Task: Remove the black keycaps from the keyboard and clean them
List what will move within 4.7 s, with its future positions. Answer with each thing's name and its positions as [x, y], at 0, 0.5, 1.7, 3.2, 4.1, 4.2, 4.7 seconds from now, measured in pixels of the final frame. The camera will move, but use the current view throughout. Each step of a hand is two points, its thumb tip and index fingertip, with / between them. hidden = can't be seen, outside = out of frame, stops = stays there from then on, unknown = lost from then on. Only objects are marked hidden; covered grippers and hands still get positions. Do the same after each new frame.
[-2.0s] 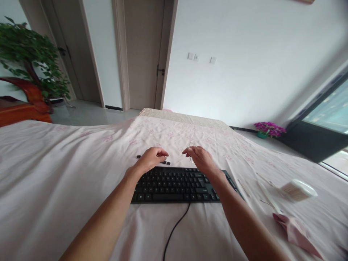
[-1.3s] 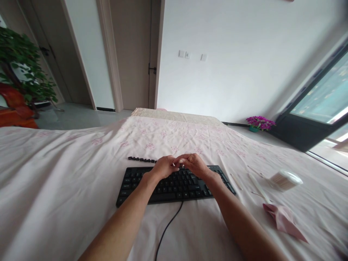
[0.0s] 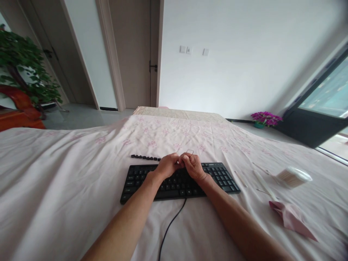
black keyboard: [179, 181] [179, 181] [179, 181] [177, 182] [160, 191] stops
wire keycap puller: [189, 155] hidden hidden [213, 145] [180, 158] [179, 158] [174, 158]
cotton swab: [177, 162] hidden [153, 143] hidden hidden hidden hidden
left hand: [183, 165]/[181, 166] [181, 160]/[180, 160] [156, 145]/[158, 141] [192, 170]/[185, 158] [168, 179]/[168, 170] [164, 176]/[168, 167] [169, 174]/[169, 174]
right hand: [182, 154]/[180, 164] [182, 156]/[175, 154] [171, 158]/[171, 157] [200, 145]/[197, 146] [176, 157]/[173, 155] [176, 157]/[173, 158] [170, 161]/[169, 168]

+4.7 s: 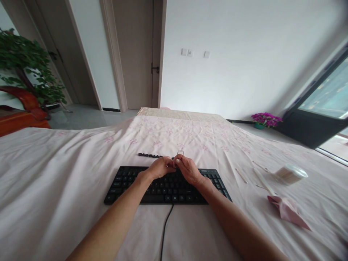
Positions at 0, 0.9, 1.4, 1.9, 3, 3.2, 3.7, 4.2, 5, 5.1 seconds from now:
wire keycap puller: [180, 155] hidden hidden hidden [192, 155] [189, 159] [188, 156] [189, 160] hidden hidden
cotton swab: hidden [170, 156] [169, 156] [166, 159] [176, 166] [178, 167] [176, 167] [175, 163] [174, 158] [175, 159]
left hand: [175, 170]/[176, 170] [173, 163]/[174, 153] [172, 162]/[172, 151] [169, 161]/[172, 159] [175, 167]/[179, 164] [177, 170]/[183, 166] [179, 170]/[180, 170] [183, 169]/[181, 171] [179, 163]/[177, 153] [179, 164]/[177, 153]
right hand: [177, 158]/[176, 164] [183, 158]/[177, 157] [176, 157]/[176, 157] [179, 157]/[178, 156] [189, 150]/[183, 156] [188, 153]/[182, 159] [184, 158]/[180, 165] [186, 160]/[182, 167] [181, 158]/[179, 160] [180, 160]/[178, 162]

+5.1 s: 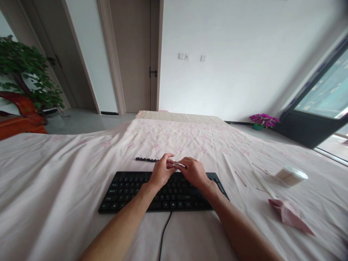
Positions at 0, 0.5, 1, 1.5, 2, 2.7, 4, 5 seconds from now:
left hand: [177, 168]/[175, 157] [174, 167]/[174, 158] [173, 167]/[174, 158] [175, 170]/[179, 165] [179, 172]/[181, 173] [179, 175]/[181, 175] [180, 175]/[181, 176] [178, 166]/[180, 160]
right hand: [177, 164]/[176, 166] [182, 161]/[180, 161] [181, 161]/[180, 160] [186, 158]/[183, 163] [180, 169]/[180, 172] [176, 170]/[177, 174] [179, 164]/[180, 174] [186, 157]/[180, 159]

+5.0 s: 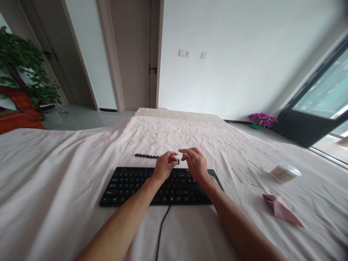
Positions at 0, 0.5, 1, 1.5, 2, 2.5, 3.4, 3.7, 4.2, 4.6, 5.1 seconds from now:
cotton swab: hidden [169, 151] [132, 141] [121, 157] hidden hidden hidden hidden hidden hidden hidden
left hand: [177, 162]/[178, 156] [174, 154]/[172, 147] [137, 145]/[138, 140] [120, 159]/[126, 156] [123, 159]/[130, 155] [121, 156]/[128, 153] [119, 166]/[124, 162] [119, 167]/[123, 164] [118, 172]/[123, 167] [120, 174]/[117, 176] [122, 168]/[123, 169]
right hand: [185, 154]/[179, 156] [182, 159]/[182, 158] [185, 162]/[183, 159] [192, 158]/[194, 159] [211, 164]/[216, 174] [206, 150]/[205, 157] [121, 155]/[119, 164] [116, 158]/[116, 167] [117, 162]/[116, 169] [115, 163]/[114, 169] [122, 157]/[117, 166]

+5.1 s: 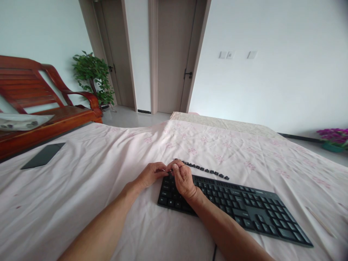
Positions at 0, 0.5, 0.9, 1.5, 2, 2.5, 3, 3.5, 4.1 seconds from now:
black keycap: hidden [163, 164] [171, 158] [176, 156] stops
left hand: [169, 174]/[169, 174] [165, 166]/[164, 155] [169, 166]/[167, 153] [167, 163]/[169, 160] [167, 164]/[169, 161] [169, 167]/[172, 168] [171, 173]/[171, 175] [171, 179]/[174, 176] [171, 171]/[172, 168]
right hand: [174, 164]/[167, 171] [170, 158]/[166, 158] [174, 156]/[173, 157] [179, 155]/[177, 155] [178, 151]/[179, 155] [174, 160]/[173, 161] [168, 169]/[168, 172] [170, 170]/[170, 175] [172, 171]/[168, 173]

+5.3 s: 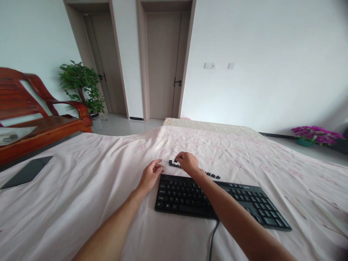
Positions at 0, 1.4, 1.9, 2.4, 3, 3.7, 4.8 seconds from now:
left hand: [163, 167]/[162, 160] [164, 165]/[166, 167] [172, 156]/[173, 156] [174, 161]/[175, 161] [175, 158]/[174, 162] [166, 152]/[169, 153] [170, 180]/[170, 182]
right hand: [178, 159]/[177, 159] [183, 159]/[184, 167] [196, 168]/[188, 168] [194, 168]/[186, 168] [195, 168]/[186, 168] [189, 169]/[181, 167] [169, 172]/[169, 180]

